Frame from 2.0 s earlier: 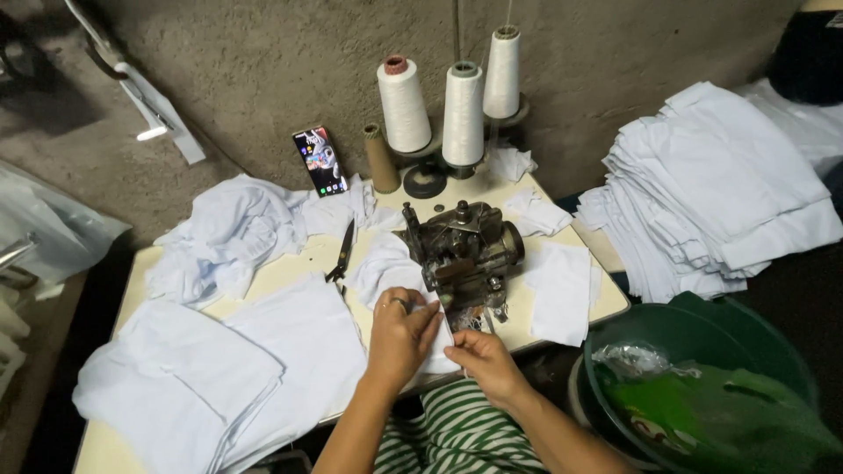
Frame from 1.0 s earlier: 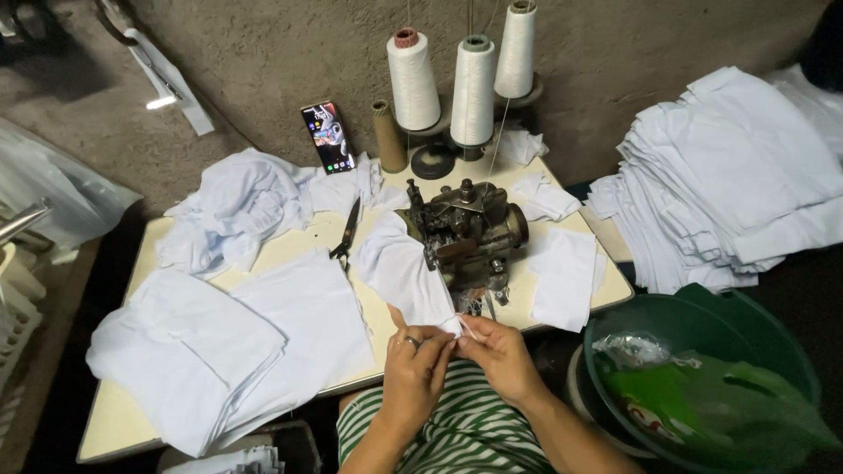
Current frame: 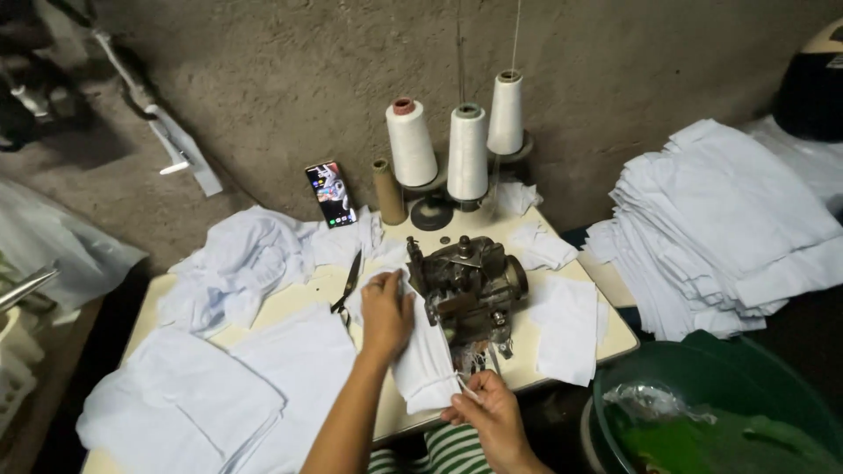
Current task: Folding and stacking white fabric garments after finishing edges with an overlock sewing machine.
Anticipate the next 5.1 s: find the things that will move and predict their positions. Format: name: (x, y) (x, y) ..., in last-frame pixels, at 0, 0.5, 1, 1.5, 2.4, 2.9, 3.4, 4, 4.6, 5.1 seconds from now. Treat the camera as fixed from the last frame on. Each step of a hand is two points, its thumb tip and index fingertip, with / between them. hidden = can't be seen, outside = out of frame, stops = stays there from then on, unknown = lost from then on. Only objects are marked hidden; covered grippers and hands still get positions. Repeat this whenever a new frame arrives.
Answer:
white fabric garment: (419, 345) (407, 322) (392, 304) (341, 352) (450, 402) outside outside (84, 378) (188, 417) (171, 421)
left hand: (411, 294)/(399, 269) (387, 259)/(383, 260) (357, 243)/(356, 244) (308, 333)/(313, 310) unknown
right hand: (454, 396)/(466, 390) (444, 361)/(440, 350) (439, 352)/(434, 335) (464, 355)/(474, 350) (513, 340)/(511, 336) (414, 433)/(375, 442) outside (119, 333)/(124, 305) (249, 433)/(244, 401) unknown

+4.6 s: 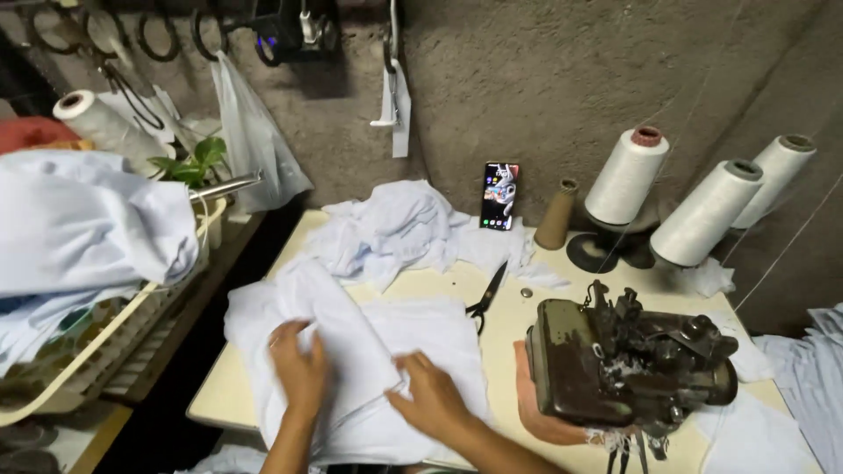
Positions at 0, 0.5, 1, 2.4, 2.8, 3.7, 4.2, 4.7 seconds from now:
white fabric garment: (402, 221) (398, 222) (427, 261) outside outside outside outside (550, 470)
left hand: (316, 333)/(304, 325) (386, 231)/(379, 224) (400, 208)/(416, 207) outside outside outside outside outside

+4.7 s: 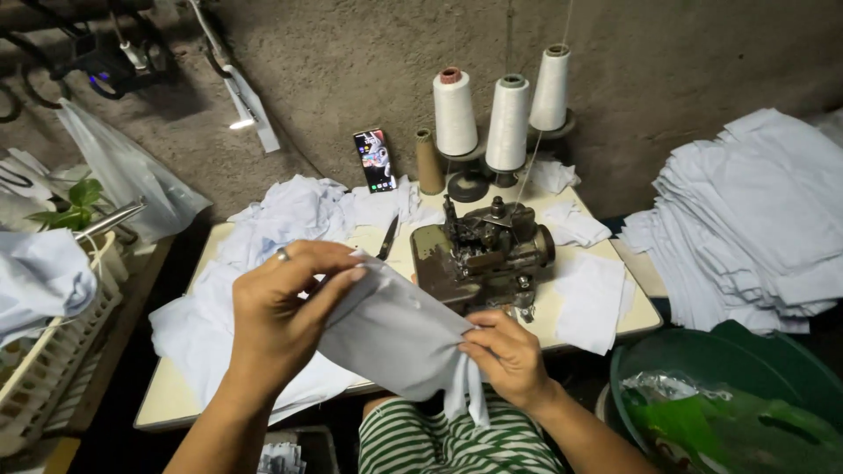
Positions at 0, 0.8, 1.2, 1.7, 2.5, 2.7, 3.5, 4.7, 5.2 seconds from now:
white fabric garment: (402, 336) (399, 339) (420, 336) (462, 368) (475, 361) (469, 351) (450, 309) (453, 294) (447, 299)
left hand: (360, 275)/(359, 269) (336, 284)/(334, 278) (423, 250)/(421, 245) (461, 299)/(460, 277) (466, 292)/(468, 270) (469, 288)/(465, 273) (468, 290)/(464, 272) (466, 375)/(468, 372) (440, 355)/(445, 334)
right hand: (463, 343)/(463, 337) (451, 347)/(452, 344) (461, 374)/(463, 368) (478, 413)/(486, 411) (491, 391)/(495, 398) (485, 381)/(491, 389) (472, 329)/(478, 341) (495, 340)/(490, 352) (497, 363)/(492, 363)

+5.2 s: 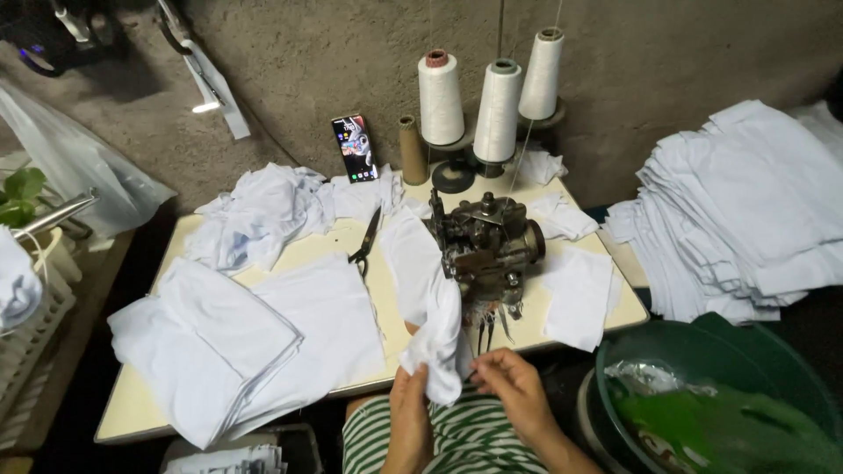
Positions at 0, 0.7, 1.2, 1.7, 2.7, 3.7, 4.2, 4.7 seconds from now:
white fabric garment: (428, 300) (441, 315) (450, 322) (448, 317) (452, 316) (439, 318) (441, 318) (448, 321)
left hand: (421, 362)/(426, 338) (454, 371)/(443, 341) (424, 394)/(425, 399) (490, 384)/(489, 378) (525, 418)/(536, 417) (404, 307)/(417, 300) (440, 300)/(436, 284) (462, 298)/(455, 277)
right hand: (480, 367)/(475, 366) (528, 350)/(490, 344) (511, 391)/(509, 385) (509, 376)/(509, 369) (532, 390)/(532, 389) (516, 397)/(521, 400) (489, 404)/(494, 409) (503, 409)/(510, 405)

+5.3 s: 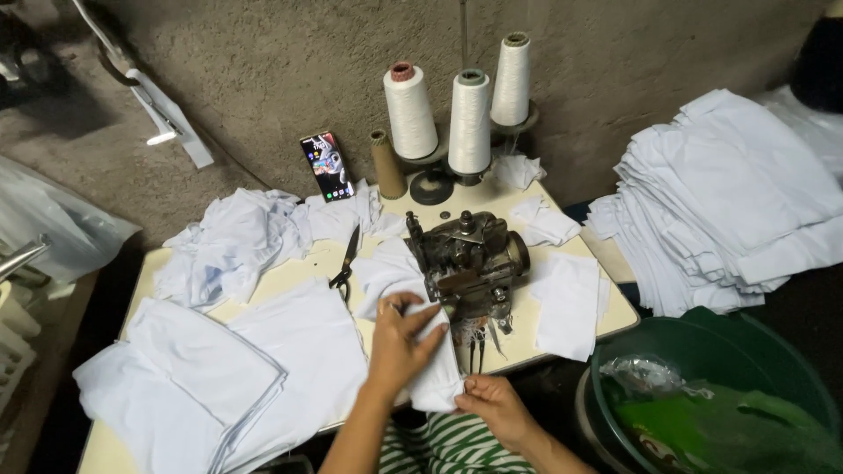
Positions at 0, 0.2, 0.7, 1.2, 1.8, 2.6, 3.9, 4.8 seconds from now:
white fabric garment: (415, 323) (402, 303) (415, 315) (406, 290) (387, 283) (481, 379) outside (181, 397)
left hand: (444, 326)/(439, 302) (446, 327)/(440, 304) (410, 272)/(395, 249) (389, 240)/(383, 242) (359, 234)/(353, 238) (472, 449)/(452, 452) outside outside
right hand: (454, 398)/(458, 399) (449, 384)/(451, 387) (450, 353)/(460, 350) (443, 329)/(439, 314) (445, 335)/(438, 305) (492, 307)/(491, 304) outside/(407, 466) (238, 370)/(240, 352)

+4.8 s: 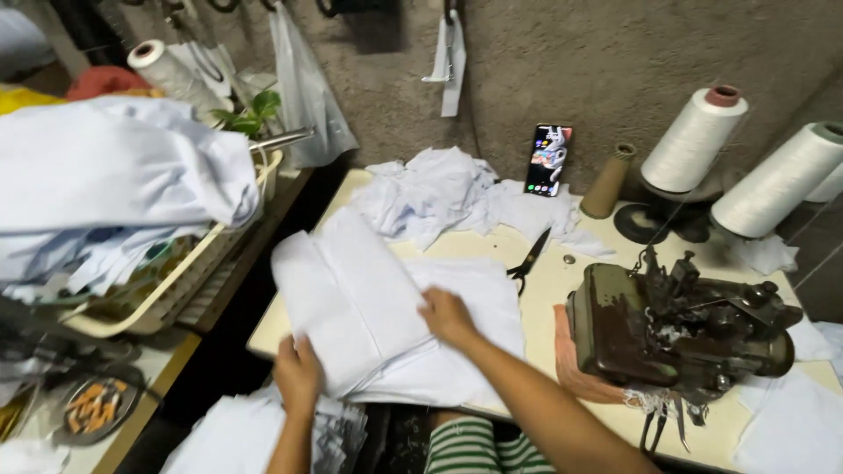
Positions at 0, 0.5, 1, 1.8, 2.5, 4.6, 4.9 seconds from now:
white fabric garment: (402, 204) (401, 208) (419, 201) (626, 461) outside outside outside
left hand: (301, 335)/(292, 334) (386, 210)/(378, 206) (398, 160)/(398, 174) (708, 416)/(703, 437) outside outside outside
right hand: (419, 307)/(422, 292) (446, 401)/(443, 376) unknown

